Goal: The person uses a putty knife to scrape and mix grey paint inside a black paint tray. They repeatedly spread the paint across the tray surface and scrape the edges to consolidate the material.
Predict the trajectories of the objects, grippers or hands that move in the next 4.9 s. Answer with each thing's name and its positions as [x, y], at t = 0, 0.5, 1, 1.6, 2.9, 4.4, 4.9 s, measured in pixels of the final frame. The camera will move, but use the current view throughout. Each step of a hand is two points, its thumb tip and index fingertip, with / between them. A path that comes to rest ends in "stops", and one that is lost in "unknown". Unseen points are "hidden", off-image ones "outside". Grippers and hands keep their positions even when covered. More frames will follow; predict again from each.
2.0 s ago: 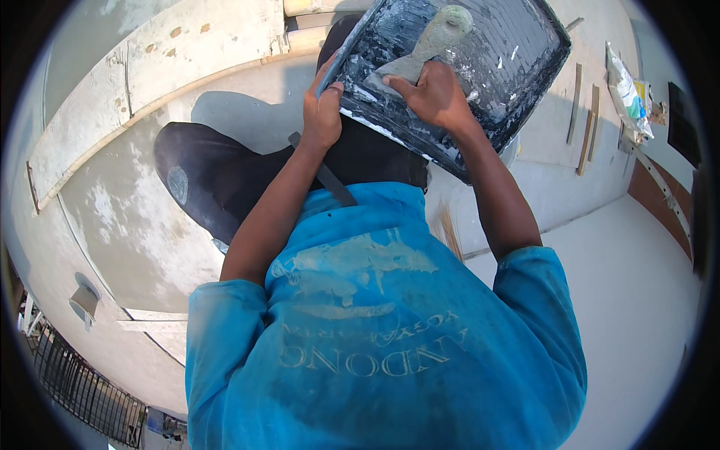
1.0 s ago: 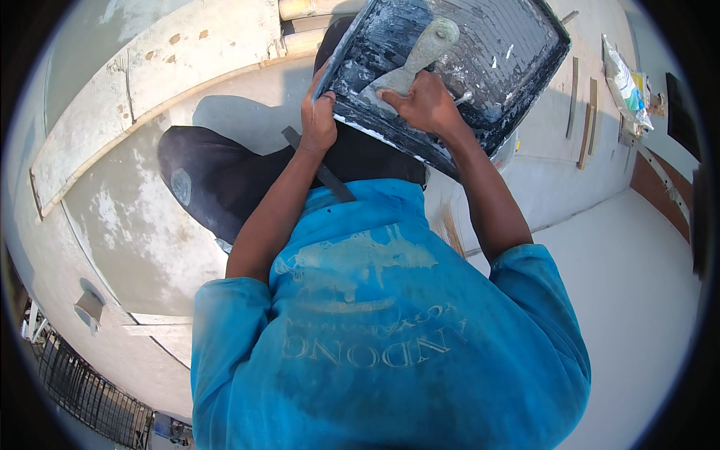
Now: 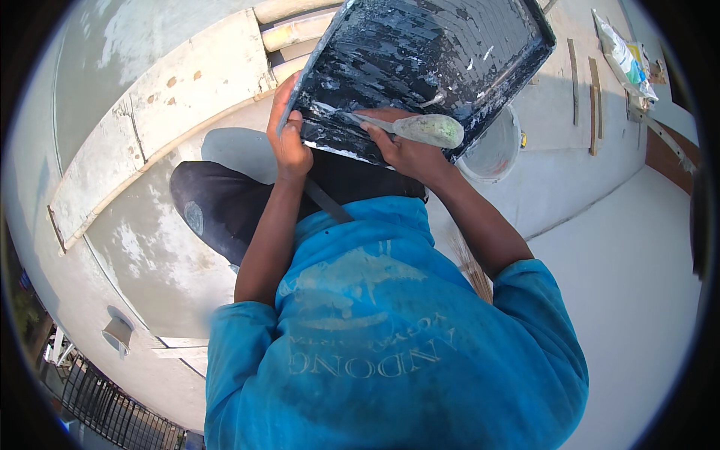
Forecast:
black paint tray: [419, 58] [397, 51] [379, 50] [407, 61] [379, 31] [397, 59] [392, 60]
paint-crusted putty knife: [399, 127] [414, 127] [395, 116] [419, 149] [447, 97] [403, 80] [396, 72]
left hand: [295, 115]/[292, 77] [284, 114]/[275, 75] [282, 119]/[282, 87] [283, 123]/[280, 89] [222, 7]/outside [331, 101]/[342, 75] [331, 102]/[340, 75]
right hand: [365, 132]/[355, 121] [378, 126]/[368, 115] [365, 119]/[359, 108] [385, 144]/[375, 135] [386, 79]/[385, 57] [367, 96]/[391, 107] [357, 87]/[386, 100]

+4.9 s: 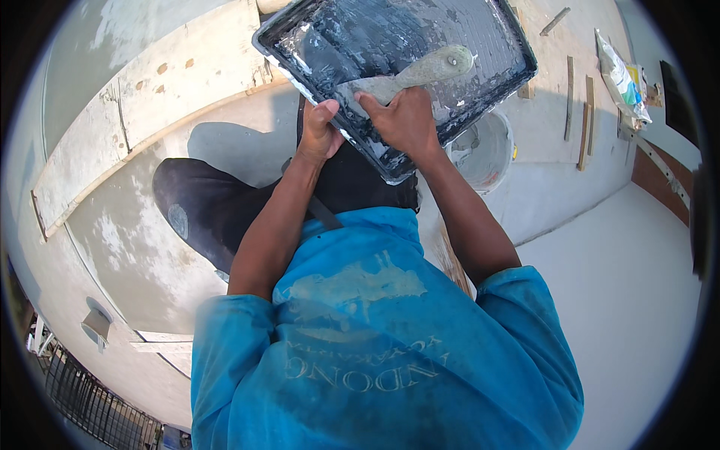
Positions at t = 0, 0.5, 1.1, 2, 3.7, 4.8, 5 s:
black paint tray: [399, 65] [400, 63] [398, 59] [397, 56] [372, 81] [347, 132] [344, 134]
paint-crusted putty knife: [403, 79] [438, 48] [414, 43] [439, 61] [476, 50] [397, 49] [406, 32]
left hand: [332, 104]/[342, 75] [345, 105]/[347, 67] [353, 99]/[347, 62] [339, 99]/[345, 66] [303, 70]/[302, 53] [298, 70]/[301, 75] [297, 71]/[301, 77]
right hand: [361, 91]/[390, 107] [371, 70]/[387, 67] [369, 54]/[392, 62] [392, 79]/[399, 66] [422, 60]/[432, 44] [367, 67]/[377, 59] [369, 60]/[382, 51]

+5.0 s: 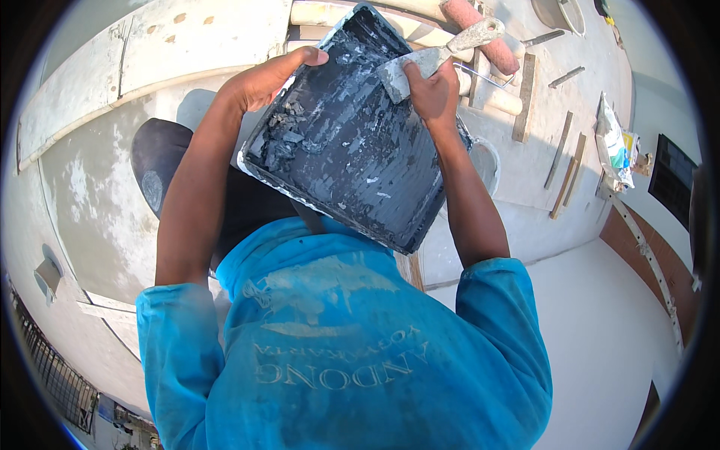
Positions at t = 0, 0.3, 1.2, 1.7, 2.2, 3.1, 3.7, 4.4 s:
paint-crusted putty knife: [441, 54] [431, 65] [438, 53] [413, 70] [429, 64] [431, 64] [422, 56] [412, 62]
left hand: [330, 58]/[324, 65] [336, 60]/[326, 63] [335, 59]/[322, 62] [332, 60]/[325, 65] [333, 59]/[330, 63] [344, 52]/[341, 70] [330, 54]/[332, 71] [337, 55]/[336, 76]
right hand: [397, 69]/[410, 65] [394, 77]/[408, 70] [399, 70]/[413, 64] [378, 89]/[391, 77] [388, 84]/[398, 75] [392, 66]/[407, 66] [383, 71]/[393, 66] [379, 79]/[388, 69]

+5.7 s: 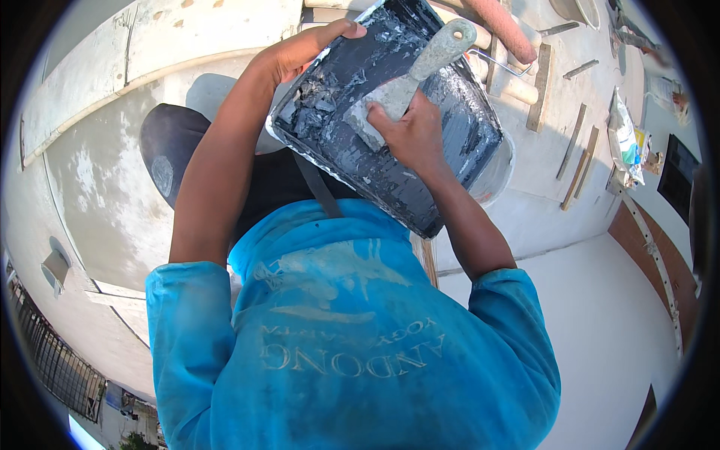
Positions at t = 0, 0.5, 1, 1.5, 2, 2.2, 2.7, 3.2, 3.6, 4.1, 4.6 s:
black paint tray: [388, 115] [397, 106] [428, 120] [423, 121] [429, 110] [434, 83] [426, 63] [423, 61] [422, 61] [416, 56] [409, 58]
paint-crusted putty knife: [412, 79] [457, 70] [401, 102] [438, 119] [395, 146] [442, 105] [465, 100] [447, 123] [428, 113] [459, 103] [474, 59]
left hand: [367, 28]/[361, 46] [333, 111]/[303, 69] [339, 95]/[344, 61] [338, 101]/[341, 65] [330, 106]/[336, 73] [342, 105]/[345, 64] [324, 100]/[340, 73] [326, 104]/[337, 76] [327, 103]/[339, 80] [331, 99]/[344, 77] [329, 93]/[345, 76]
right hand: [377, 97]/[392, 80] [397, 60]/[399, 48] [378, 90]/[362, 70] [404, 124]/[386, 103] [383, 120]/[361, 108] [402, 84]/[396, 63] [412, 106]/[414, 92] [402, 118]/[401, 104] [393, 116]/[390, 106] [415, 90]/[419, 81] [426, 68]/[438, 73]

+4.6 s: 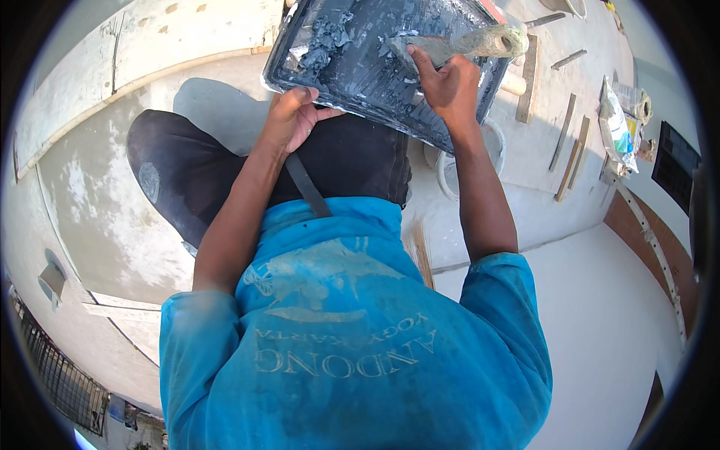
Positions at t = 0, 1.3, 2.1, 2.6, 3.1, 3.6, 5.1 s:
black paint tray: [388, 51] [407, 19] [369, 9] outside [322, 11] [315, 11] [362, 9]
paint-crusted putty knife: [454, 47] [448, 94] [475, 63] [424, 36] [360, 115] [360, 86] [386, 64]
left hand: [309, 90]/[325, 73] [320, 99]/[320, 65] [291, 82]/[297, 54] [303, 102]/[301, 62] [318, 115]/[322, 96] [319, 108]/[321, 87] [339, 99]/[338, 59]
right hand: [406, 59]/[419, 64] [399, 76]/[409, 59] [422, 42]/[426, 29] [369, 23]/[363, 3] [340, 111]/[331, 84] [336, 82]/[334, 62] [341, 52]/[355, 41]

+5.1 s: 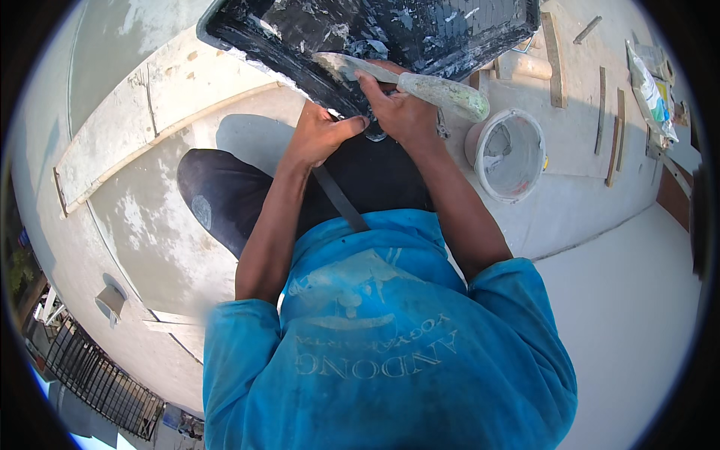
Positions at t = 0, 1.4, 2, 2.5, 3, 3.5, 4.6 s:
black paint tray: [366, 32] [361, 36] [341, 45] [346, 43] [362, 42] [412, 23] [449, 32]
paint-crusted putty knife: [401, 81] [404, 44] [413, 36] [418, 59] [426, 59] [455, 59] [445, 62]
left hand: [364, 122]/[357, 83] [395, 119]/[388, 81] [395, 114]/[388, 80] [398, 115]/[393, 86] [396, 113]/[389, 83] [371, 100]/[356, 57] [363, 91]/[357, 50]
right hand: [356, 78]/[367, 64] [374, 61]/[407, 72] [387, 57]/[413, 70] [390, 76]/[407, 82] [463, 59]/[452, 30] [486, 71]/[482, 57] [474, 69]/[468, 58]

